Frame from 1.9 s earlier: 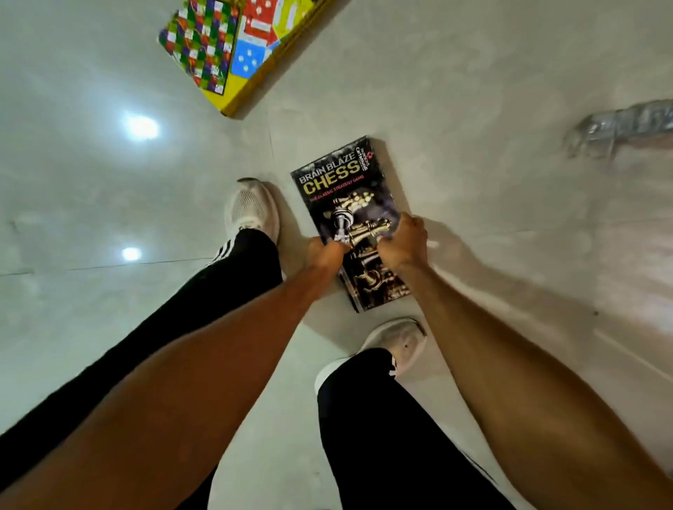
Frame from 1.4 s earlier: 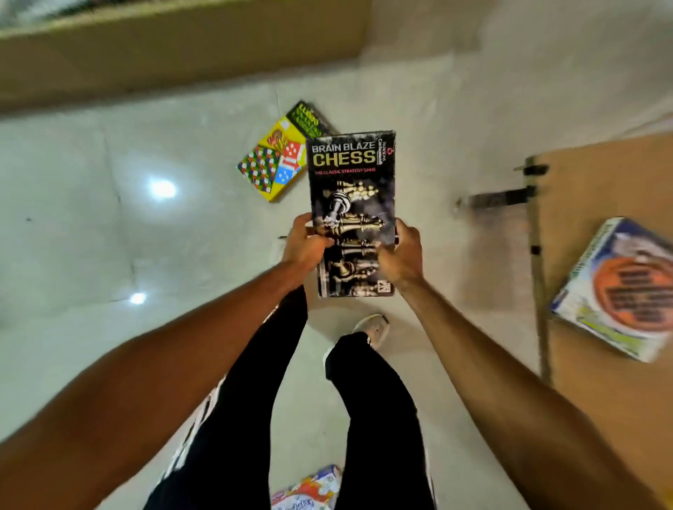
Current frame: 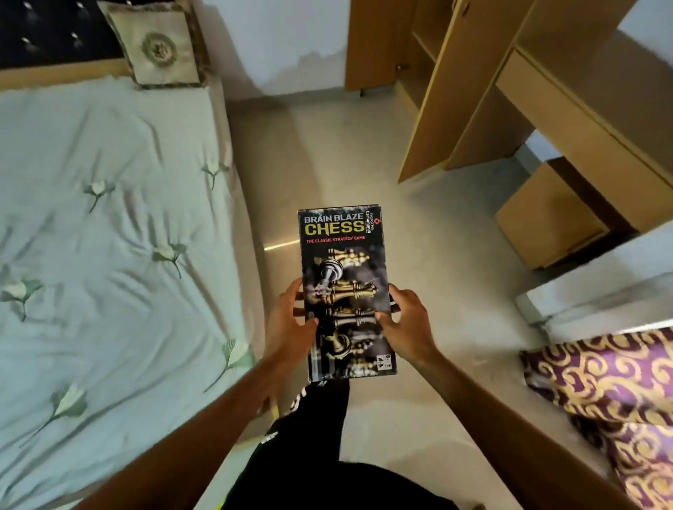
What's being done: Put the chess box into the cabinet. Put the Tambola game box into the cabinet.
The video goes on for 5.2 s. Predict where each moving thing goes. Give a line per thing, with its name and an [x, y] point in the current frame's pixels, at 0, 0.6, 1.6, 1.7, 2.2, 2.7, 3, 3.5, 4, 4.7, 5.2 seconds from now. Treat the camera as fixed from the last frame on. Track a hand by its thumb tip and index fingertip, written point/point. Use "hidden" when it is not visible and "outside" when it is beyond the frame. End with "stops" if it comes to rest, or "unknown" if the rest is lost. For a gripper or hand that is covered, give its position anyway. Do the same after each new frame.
black chess box: [346, 291] [325, 81] outside outside outside outside outside outside outside hidden hidden
left hand: [319, 316]/[308, 275] [303, 109]/[301, 85] outside outside outside outside outside outside outside outside [287, 12]/[281, 11]
right hand: [377, 312]/[386, 283] [352, 103]/[353, 79] outside outside outside outside outside outside outside outside outside

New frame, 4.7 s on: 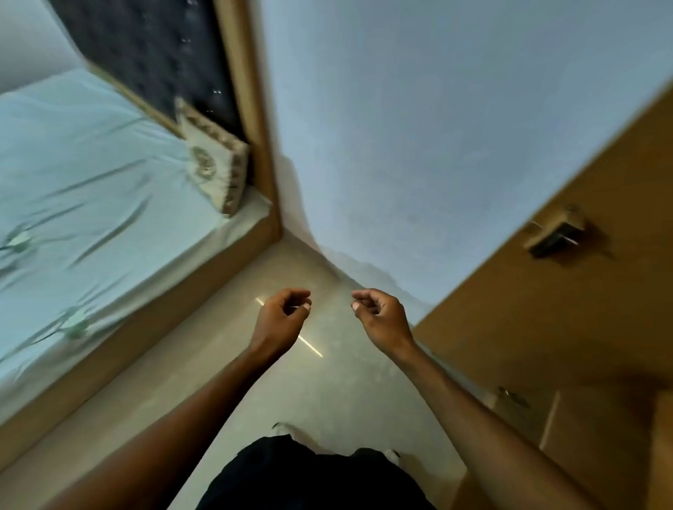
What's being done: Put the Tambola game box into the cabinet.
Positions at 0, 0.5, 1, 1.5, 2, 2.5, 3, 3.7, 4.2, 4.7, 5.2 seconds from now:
left hand: [306, 307]/[310, 295] [14, 352]/[10, 340] outside outside unknown
right hand: [355, 305]/[352, 298] [68, 306]/[61, 302] outside outside unknown

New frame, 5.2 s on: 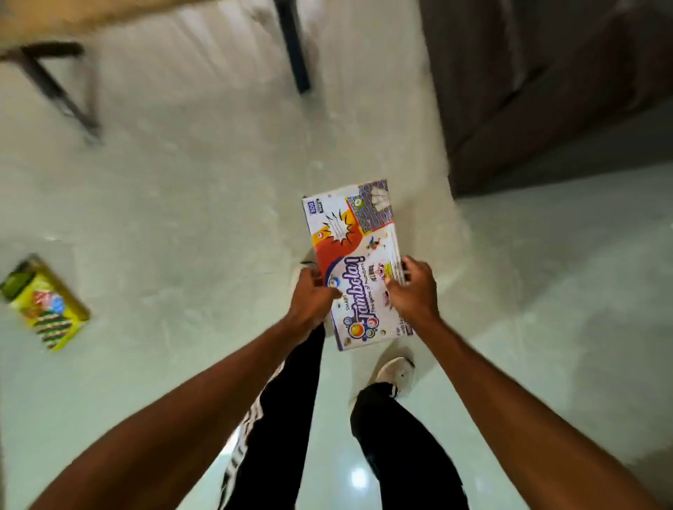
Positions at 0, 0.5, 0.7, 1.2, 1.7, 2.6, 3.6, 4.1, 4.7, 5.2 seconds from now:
white Tambola game box: [359, 264] [65, 350] outside outside outside outside outside outside outside outside
left hand: [339, 295]/[328, 277] outside outside outside outside outside outside outside outside outside
right hand: [388, 279]/[393, 266] [37, 432]/[61, 354] outside outside outside outside outside outside outside outside

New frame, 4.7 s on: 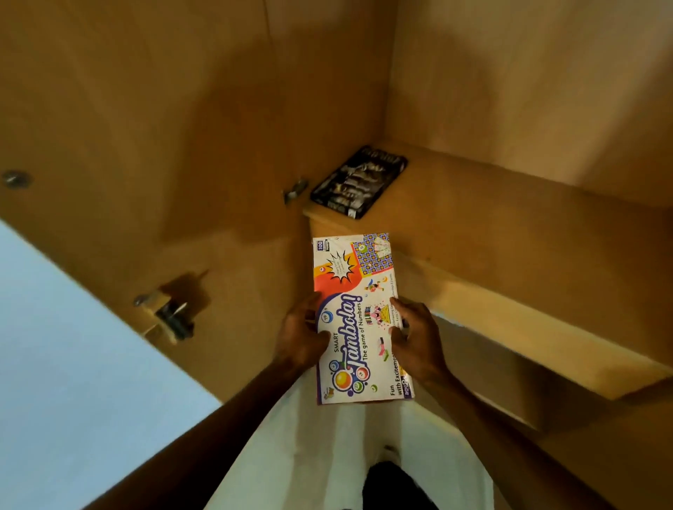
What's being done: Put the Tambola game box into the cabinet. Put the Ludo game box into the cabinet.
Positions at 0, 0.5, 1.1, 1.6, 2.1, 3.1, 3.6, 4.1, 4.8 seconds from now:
white Tambola game box: [360, 317] [372, 198] [371, 166] [368, 160] [369, 157] hidden hidden hidden hidden
left hand: [328, 334]/[319, 295] [351, 203]/[350, 184] [345, 194]/[339, 183] [330, 210]/[334, 179] [336, 213]/[327, 194] outside unknown
right hand: [393, 330]/[394, 301] [398, 202]/[395, 190] [376, 193]/[375, 183] [365, 197]/[360, 188] [367, 198]/[363, 191] outside unknown

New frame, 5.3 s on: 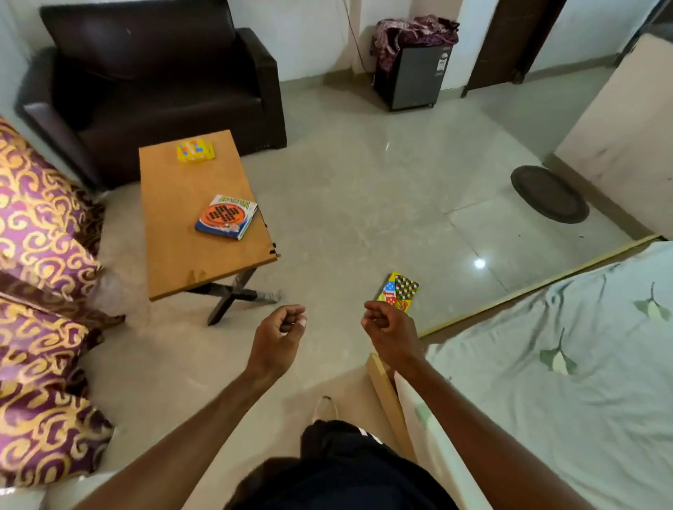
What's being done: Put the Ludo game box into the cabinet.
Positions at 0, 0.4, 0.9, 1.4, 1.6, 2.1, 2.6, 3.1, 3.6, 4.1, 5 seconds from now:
yellow Ludo game box: [395, 295] [395, 295] [395, 295] [393, 291] [394, 293] [395, 295] [379, 293] [398, 271] [422, 228] [384, 246] outside
left hand: [303, 318]/[307, 310] [336, 212]/[341, 207] [377, 238]/[381, 237] [383, 291]/[385, 287] [384, 287]/[391, 283] [371, 284]/[371, 288] [370, 285]/[368, 289] [390, 264]/[397, 258] [407, 216]/[420, 209] [374, 222]/[398, 227] outside
right hand: [365, 320]/[364, 307] [380, 228]/[381, 221] [398, 264]/[400, 260] [385, 315]/[390, 310] [377, 310]/[380, 306] [378, 305]/[390, 303] [377, 303]/[394, 301] [396, 282]/[406, 282] [416, 244]/[435, 245] [356, 265]/[376, 278] outside

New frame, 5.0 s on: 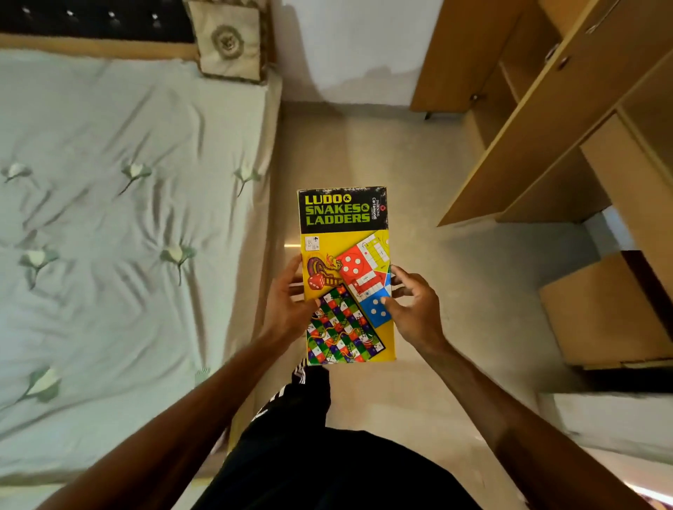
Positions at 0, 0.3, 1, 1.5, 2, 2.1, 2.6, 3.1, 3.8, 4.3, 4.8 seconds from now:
yellow Ludo game box: [347, 276] [372, 146] outside outside outside outside outside outside outside outside outside
left hand: [326, 296]/[314, 255] [352, 177]/[340, 148] [404, 31]/[403, 13] outside outside outside outside outside outside outside outside
right hand: [382, 293]/[393, 264] [399, 190]/[415, 168] [442, 45]/[450, 28] outside outside outside outside outside outside outside outside

